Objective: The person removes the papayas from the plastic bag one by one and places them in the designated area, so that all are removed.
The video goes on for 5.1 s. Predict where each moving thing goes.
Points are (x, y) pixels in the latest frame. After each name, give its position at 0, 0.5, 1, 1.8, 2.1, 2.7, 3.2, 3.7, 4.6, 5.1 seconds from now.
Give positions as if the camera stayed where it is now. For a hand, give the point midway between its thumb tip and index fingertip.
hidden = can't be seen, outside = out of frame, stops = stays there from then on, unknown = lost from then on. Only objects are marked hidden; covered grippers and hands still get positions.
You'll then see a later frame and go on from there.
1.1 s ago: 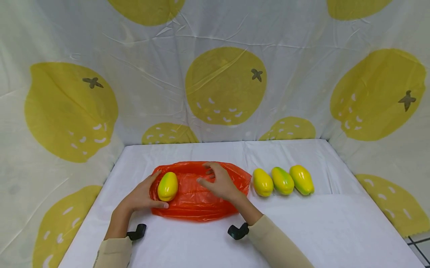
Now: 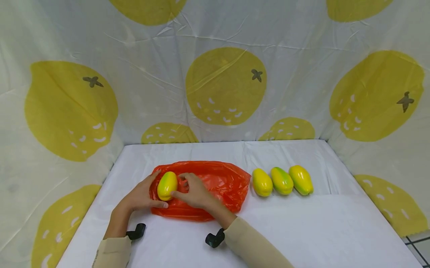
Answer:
yellow-green papaya: (167, 186) (170, 184) (170, 183) (177, 182) (180, 182) (193, 178) (207, 173) (225, 169) (260, 164) (292, 163)
right hand: (170, 185) (164, 187) (163, 185) (172, 183) (175, 182) (188, 178) (202, 174) (222, 171) (258, 165) (291, 163)

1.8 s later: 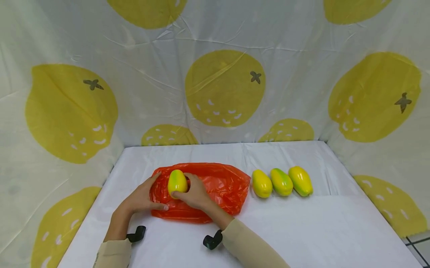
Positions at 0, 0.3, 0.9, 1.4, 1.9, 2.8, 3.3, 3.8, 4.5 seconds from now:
yellow-green papaya: (177, 184) (180, 183) (193, 180) (207, 175) (224, 171) (259, 165) (291, 164) (318, 166) (324, 176)
right hand: (172, 184) (175, 183) (188, 179) (202, 175) (221, 172) (257, 166) (290, 164) (317, 166) (323, 174)

